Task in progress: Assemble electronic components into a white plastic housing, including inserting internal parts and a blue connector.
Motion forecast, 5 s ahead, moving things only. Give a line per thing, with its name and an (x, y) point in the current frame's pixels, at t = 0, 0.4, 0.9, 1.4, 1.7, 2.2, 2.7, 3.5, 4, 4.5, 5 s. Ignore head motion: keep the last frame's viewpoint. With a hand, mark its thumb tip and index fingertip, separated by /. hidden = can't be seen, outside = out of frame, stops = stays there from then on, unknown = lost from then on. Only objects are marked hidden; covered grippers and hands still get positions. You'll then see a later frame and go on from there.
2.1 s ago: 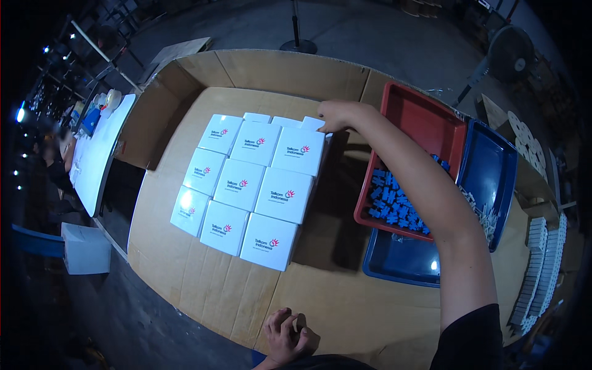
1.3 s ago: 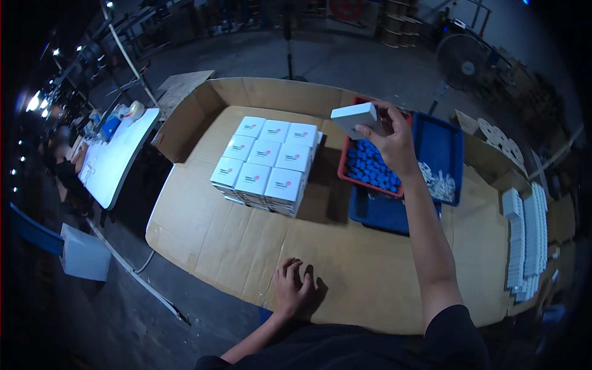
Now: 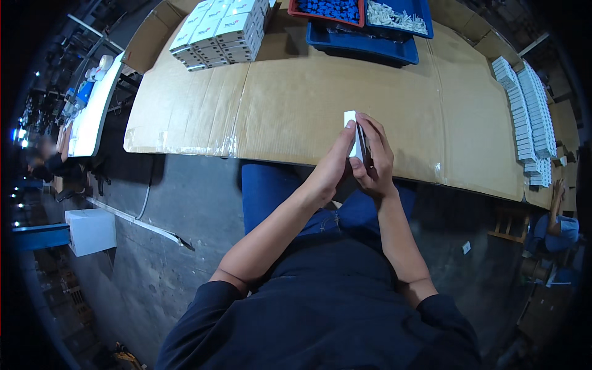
white plastic housing base: (351, 131) (343, 117) (332, 120) (329, 122) (325, 119) (323, 118) (324, 116) (322, 128) (320, 131) (318, 134) (309, 120)
white square housing cover: (359, 136) (350, 121) (339, 122) (337, 124) (333, 122) (330, 119) (332, 116) (328, 124) (328, 127) (328, 130) (320, 124)
left hand: (349, 123)/(363, 134) (340, 108)/(357, 121) (330, 114)/(349, 130) (326, 116)/(343, 129) (324, 116)/(331, 112) (326, 120)/(319, 103) (330, 123)/(320, 102) (339, 149)/(316, 103) (319, 145)/(317, 111) (317, 148)/(316, 113) (300, 118)/(315, 105)
right hand: (349, 159)/(359, 119) (347, 139)/(350, 105) (342, 136)/(338, 109) (340, 138)/(336, 113) (339, 134)/(334, 106) (331, 136)/(329, 115) (336, 135)/(331, 113) (327, 131)/(326, 121) (334, 133)/(320, 144) (333, 134)/(320, 149) (326, 154)/(331, 118)

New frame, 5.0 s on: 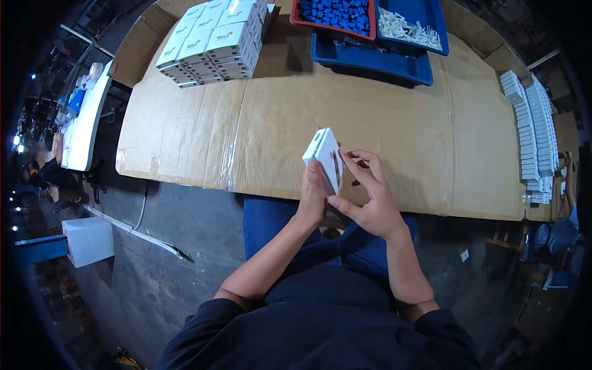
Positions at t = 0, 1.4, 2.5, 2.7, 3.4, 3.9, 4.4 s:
white plastic housing base: (316, 155) (326, 154) (327, 158) (325, 160) (335, 158) (335, 161) (326, 163)
white square housing cover: (329, 160) (336, 155) (334, 159) (333, 159) (342, 156) (342, 161) (333, 163)
left hand: (308, 158)/(322, 133) (327, 150)/(327, 138) (329, 155)/(340, 160) (328, 157)/(336, 152) (335, 161)/(336, 141) (334, 170)/(341, 147) (335, 177)/(318, 133)
right hand: (336, 198)/(341, 153) (342, 185)/(343, 152) (345, 181)/(344, 159) (344, 181)/(339, 158) (340, 179)/(348, 146) (341, 189)/(345, 156) (343, 181)/(343, 151)

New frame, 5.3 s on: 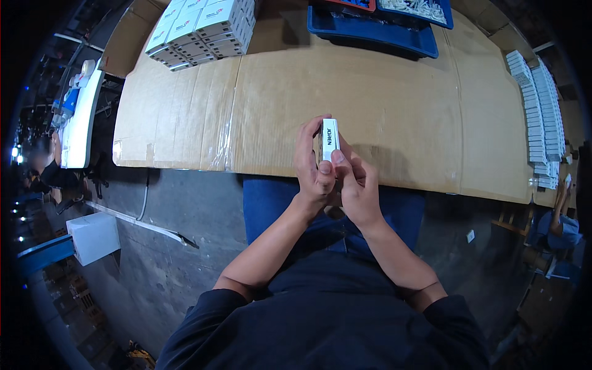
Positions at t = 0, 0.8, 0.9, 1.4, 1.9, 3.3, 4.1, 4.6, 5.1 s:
white plastic housing base: (329, 142) (327, 151) (330, 147) (329, 152) (333, 161) (336, 139) (327, 136) (338, 141) (329, 144)
white square housing cover: (337, 140) (339, 146) (341, 143) (341, 148) (344, 158) (344, 138) (336, 134) (349, 142) (354, 140)
left hand: (326, 168)/(319, 118) (315, 168)/(322, 124) (320, 161)/(323, 122) (307, 126)/(341, 121) (322, 135)/(355, 146) (344, 142)/(351, 135) (344, 158)/(309, 104) (344, 138)/(341, 119) (330, 148)/(324, 112)
right hand: (332, 158)/(330, 136) (339, 161)/(335, 139) (341, 158)/(336, 135) (333, 182)/(350, 126) (337, 189)/(343, 138) (354, 160)/(353, 136) (359, 158)/(351, 128) (345, 161)/(354, 126) (359, 164)/(353, 138)

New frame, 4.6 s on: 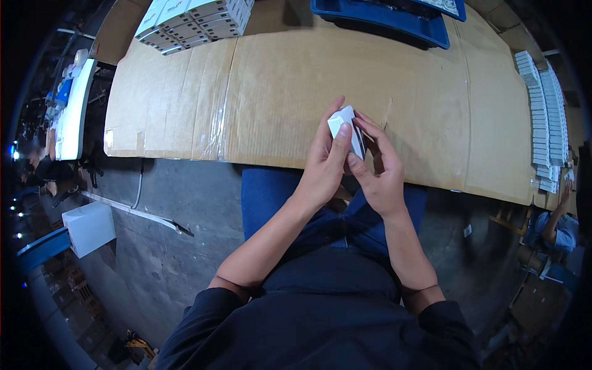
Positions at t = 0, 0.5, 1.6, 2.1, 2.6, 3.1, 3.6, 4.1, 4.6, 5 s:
white plastic housing base: (342, 131) (333, 135) (328, 106) (332, 84) stops
white square housing cover: (353, 132) (360, 131) (382, 120) (388, 107) stops
small clear plastic bag: hidden hidden hidden hidden hidden outside (382, 126) (393, 190) (400, 153) (368, 116)
left hand: (348, 127)/(344, 106) (333, 139)/(327, 98) (327, 155)/(327, 125) (344, 139)/(338, 109) (347, 140)/(337, 108) (351, 135)/(338, 100) (335, 117)/(336, 103) (385, 152)/(381, 151) (390, 139)/(388, 145) (354, 104)/(356, 113)
right hand: (349, 153)/(359, 115) (364, 157)/(358, 129) (389, 140)/(391, 126) (395, 119)/(397, 111) (351, 6)/(358, 2) (363, 4)/outside (394, 119)/(395, 110) (414, 173)/(410, 168) (399, 181)/(391, 171) (376, 139)/(370, 136)

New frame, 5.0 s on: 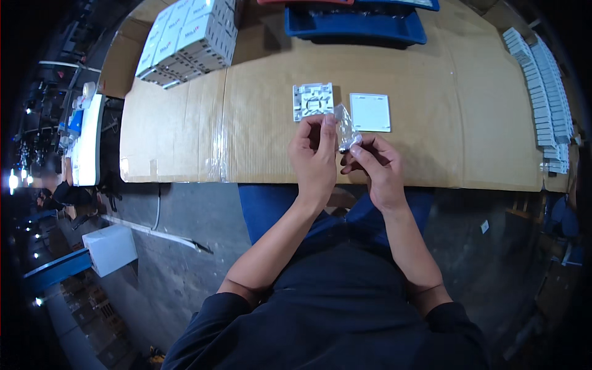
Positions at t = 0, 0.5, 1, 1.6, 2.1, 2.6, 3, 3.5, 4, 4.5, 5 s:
small clear plastic bag: (345, 129) (329, 137) (331, 127) (337, 127) (327, 138) (347, 139) (340, 144) (330, 151) (313, 147) (320, 144) (320, 146)
left hand: (330, 120)/(335, 128) (297, 118)/(301, 120) (326, 152)/(324, 140) (332, 146)/(328, 145) (325, 137)/(332, 139) (340, 153)/(318, 111) (338, 161)/(336, 131) (334, 155)/(336, 135) (306, 127)/(325, 147) (315, 125)/(332, 141) (316, 126)/(332, 146)
right hand: (355, 149)/(350, 147) (333, 142)/(331, 140) (337, 139)/(334, 142) (343, 139)/(346, 132) (344, 144)/(344, 130) (350, 138)/(349, 130) (344, 148)/(342, 143) (339, 150)/(336, 145) (407, 11)/(406, 9) outside (394, 0)/(399, 2)

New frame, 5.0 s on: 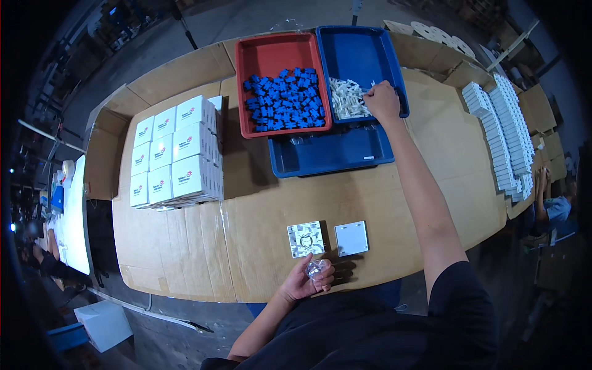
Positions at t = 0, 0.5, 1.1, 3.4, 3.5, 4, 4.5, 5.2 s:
small clear plastic bag: (314, 269) (316, 268) (304, 229) hidden hidden (327, 249) (315, 233) (314, 221)
left hand: (308, 251)/(324, 269) (309, 250)/(322, 266) (276, 211)/(315, 210) (322, 235)/(343, 241) (323, 235)/(345, 243) (314, 234)/(342, 247) (295, 215)/(329, 217) (290, 204)/(329, 201)
right hand: (366, 96)/(370, 96) (381, 80)/(380, 82) (370, 86)/(370, 84) (331, 261)/(339, 257) (332, 264)/(340, 260) (357, 188)/(353, 188) (369, 99)/(370, 96) (374, 99)/(376, 96)

